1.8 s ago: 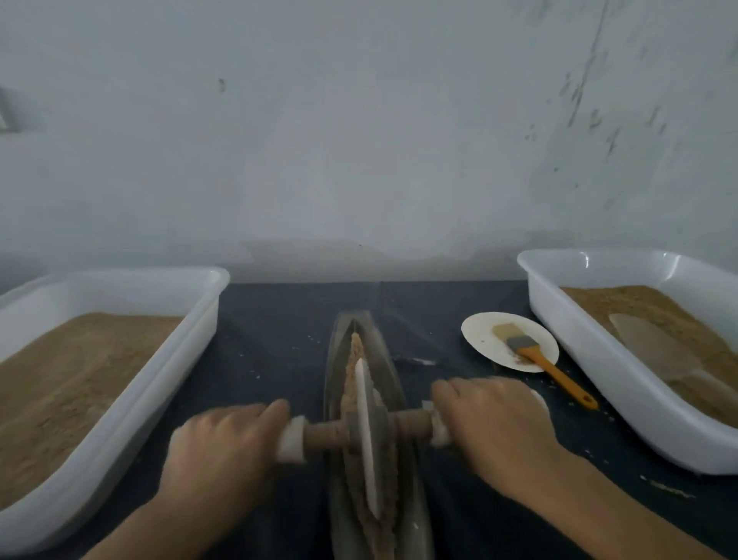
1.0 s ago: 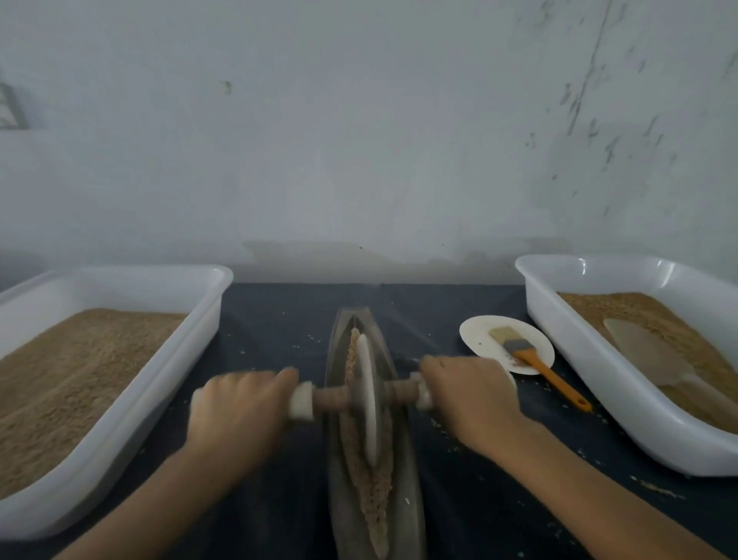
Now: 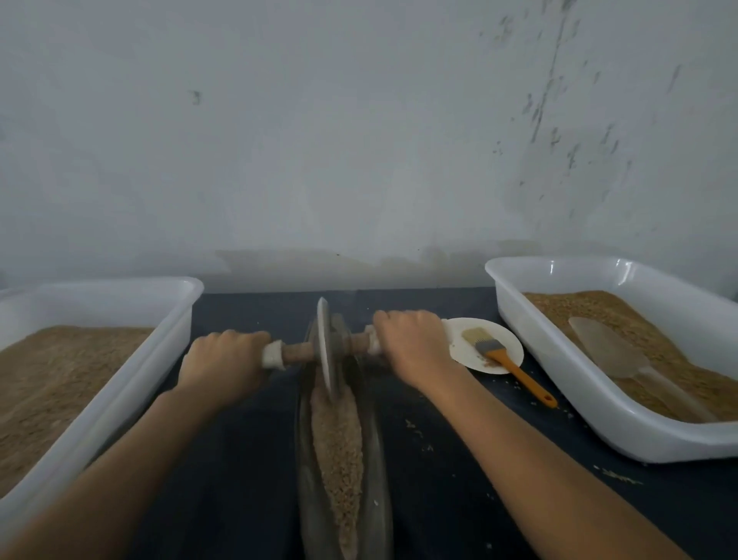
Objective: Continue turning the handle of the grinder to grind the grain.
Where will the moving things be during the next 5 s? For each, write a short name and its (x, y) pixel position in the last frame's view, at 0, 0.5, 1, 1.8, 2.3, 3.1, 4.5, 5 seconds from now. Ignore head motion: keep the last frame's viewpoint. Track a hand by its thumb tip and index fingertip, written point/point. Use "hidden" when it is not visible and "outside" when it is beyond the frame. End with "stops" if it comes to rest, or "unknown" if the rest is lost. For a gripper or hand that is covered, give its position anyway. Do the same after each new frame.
metal grinding wheel with wooden axle handle: (326, 349) (338, 424) (330, 447) (335, 464) (324, 359) (338, 371) (333, 342) (347, 415)
left hand: (272, 358)/(261, 357) (267, 439)/(250, 428) (250, 487)/(235, 468) (274, 479)/(267, 454) (274, 366)/(265, 365) (281, 373)/(274, 366) (276, 345)/(269, 340) (268, 432)/(266, 405)
right hand: (391, 350)/(387, 335) (408, 413)/(406, 399) (421, 437)/(409, 418) (407, 451)/(397, 426) (373, 351)/(373, 342) (376, 369)/(379, 357) (386, 345)/(391, 335) (411, 428)/(413, 405)

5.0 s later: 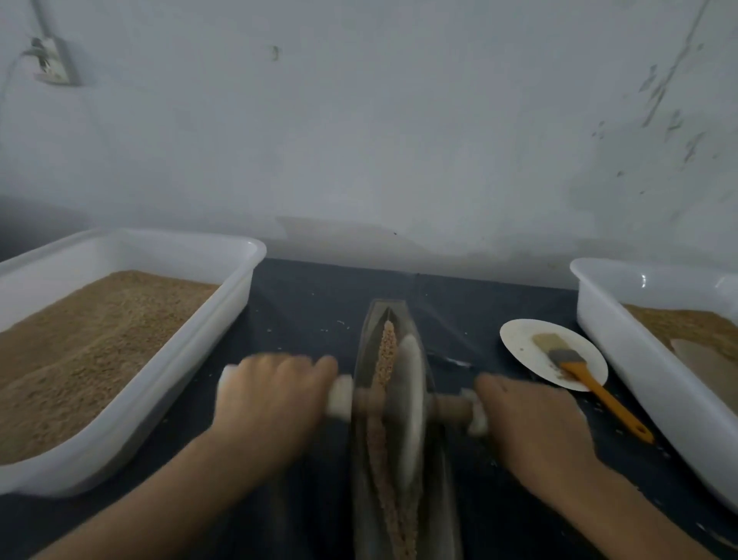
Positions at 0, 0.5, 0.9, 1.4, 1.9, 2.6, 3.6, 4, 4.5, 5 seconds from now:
metal grinding wheel with wooden axle handle: (408, 408) (413, 458) (388, 334) (408, 463) (397, 382) (391, 368) (406, 463) (401, 332) (397, 381) (404, 462)
left hand: (323, 410)/(325, 382) (309, 482)/(313, 449) (330, 335)/(321, 328) (292, 509)/(301, 463) (324, 383)/(319, 369) (332, 370)/(322, 361) (303, 493)/(297, 467) (339, 321)/(332, 315) (318, 392)/(316, 375) (285, 482)/(280, 463)
right hand: (475, 434)/(484, 411) (505, 469)/(514, 460) (468, 350)/(469, 335) (507, 511)/(508, 464) (474, 392)/(477, 377) (466, 373)/(467, 357) (520, 526)/(519, 475) (453, 337)/(463, 328) (480, 406)/(483, 383) (522, 502)/(521, 467)

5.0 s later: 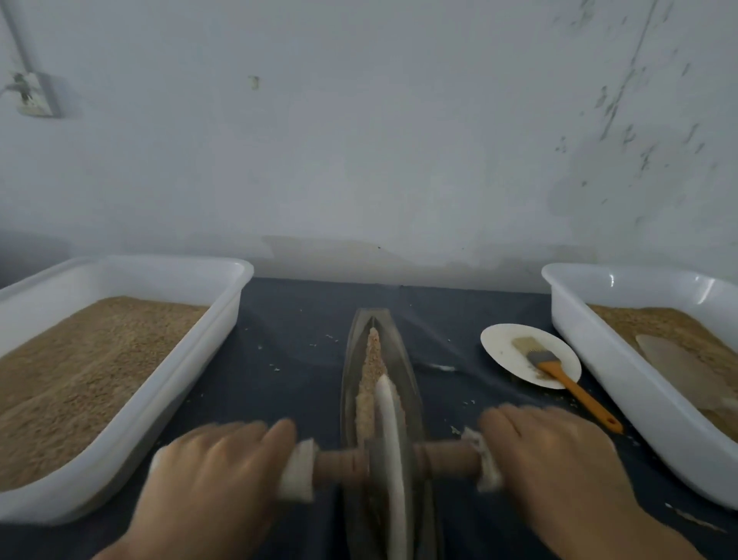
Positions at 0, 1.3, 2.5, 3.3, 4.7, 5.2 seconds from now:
metal grinding wheel with wooden axle handle: (392, 464) (377, 356) (379, 382) (383, 352) (378, 402) (393, 453)
left hand: (280, 491)/(275, 473) (315, 358)/(302, 353) (299, 407)/(298, 388) (323, 356)/(317, 341) (307, 417)/(304, 388) (315, 480)/(306, 452)
right hand: (503, 495)/(499, 461) (454, 362)/(456, 349) (463, 405)/(461, 384) (437, 357)/(441, 348) (452, 398)/(450, 381) (472, 457)/(466, 430)

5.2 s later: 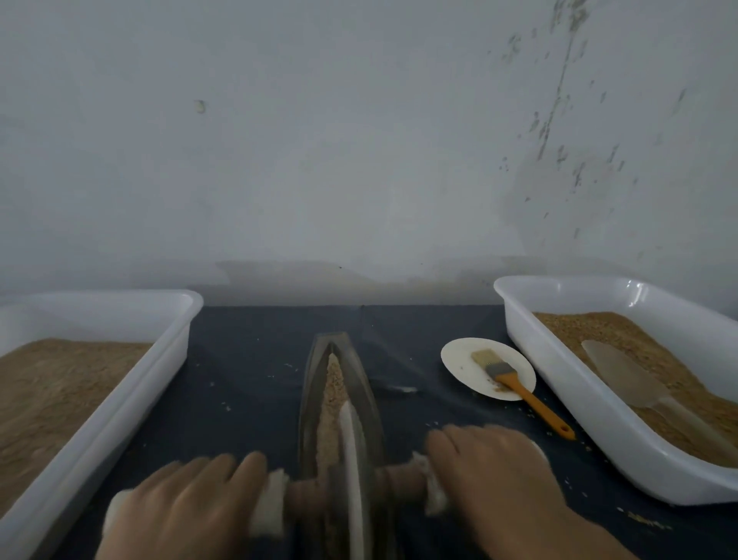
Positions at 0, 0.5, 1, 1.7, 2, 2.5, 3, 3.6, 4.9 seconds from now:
metal grinding wheel with wooden axle handle: (352, 491) (334, 366) (343, 428) (356, 450) (347, 373) (348, 415) (368, 506) (345, 426) (343, 354)
left hand: (268, 533)/(257, 502) (292, 380)/(270, 366) (269, 450)/(267, 424) (254, 484)/(261, 448) (282, 375)/(275, 362) (264, 430)/(264, 409) outside/(226, 537) (266, 444)/(257, 430) (279, 354)/(275, 345)
right hand: (433, 485)/(426, 457) (390, 364)/(391, 353) (418, 442)/(414, 419) (422, 466)/(425, 441) (384, 378)/(398, 367) (406, 424)/(413, 409) (466, 533)/(463, 494) (409, 431)/(414, 416) (385, 363)/(396, 353)

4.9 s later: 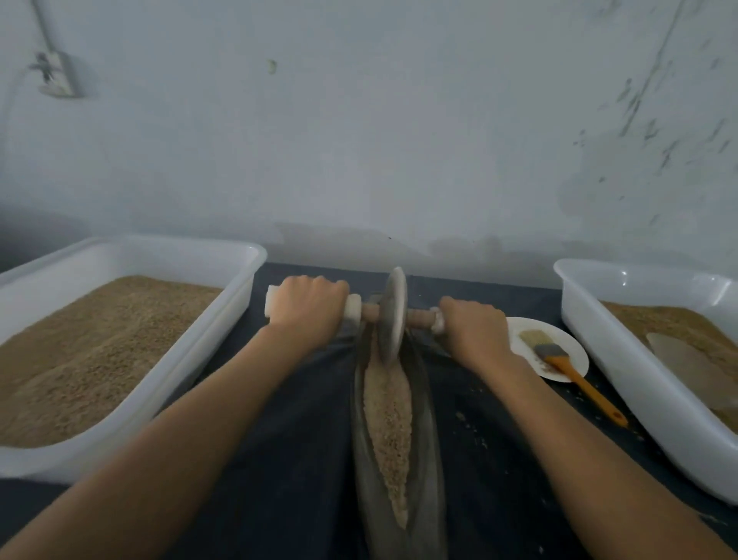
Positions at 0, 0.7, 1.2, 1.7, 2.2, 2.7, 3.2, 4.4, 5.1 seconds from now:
metal grinding wheel with wooden axle handle: (394, 315) (386, 340) (394, 450) (391, 352) (392, 346) (402, 443) (396, 355) (386, 355) (388, 382)
left hand: (335, 308)/(332, 299) (334, 341)/(330, 327) (339, 429)/(340, 397) (336, 356)/(329, 340) (339, 350)/(337, 332) (343, 470)/(345, 421) (317, 388)/(324, 354) (326, 354)/(317, 346) (331, 380)/(327, 364)
right hand: (434, 329)/(447, 320) (442, 346)/(447, 333) (485, 485)/(484, 445) (449, 365)/(451, 351) (447, 358)/(454, 349) (482, 451)/(476, 428) (450, 368)/(457, 358) (451, 359)/(457, 348) (459, 389)/(461, 376)

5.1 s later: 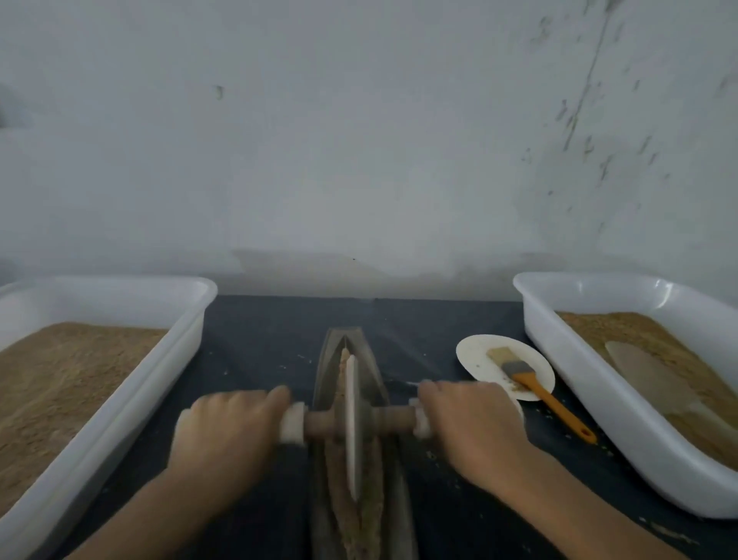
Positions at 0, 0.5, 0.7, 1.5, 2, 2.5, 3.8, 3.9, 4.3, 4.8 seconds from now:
metal grinding wheel with wooden axle handle: (352, 424) (357, 485) (359, 446) (350, 423) (366, 477) (349, 360) (357, 411) (353, 369) (352, 499) (349, 382)
left hand: (289, 427)/(284, 411) (278, 534)/(267, 487) (286, 457)/(278, 436) (283, 444)/(275, 427) (267, 532)/(267, 491) (300, 366)/(287, 356) (300, 430)/(295, 405) (300, 374)/(289, 362) (271, 474)/(279, 436) (291, 390)/(281, 379)
right hand: (428, 423)/(428, 410) (460, 508)/(451, 467) (427, 440)/(424, 422) (418, 414)/(417, 402) (447, 498)/(448, 471) (401, 368)/(402, 354) (413, 406)/(415, 396) (401, 366)/(409, 358) (455, 529)/(454, 497) (412, 381)/(409, 365)

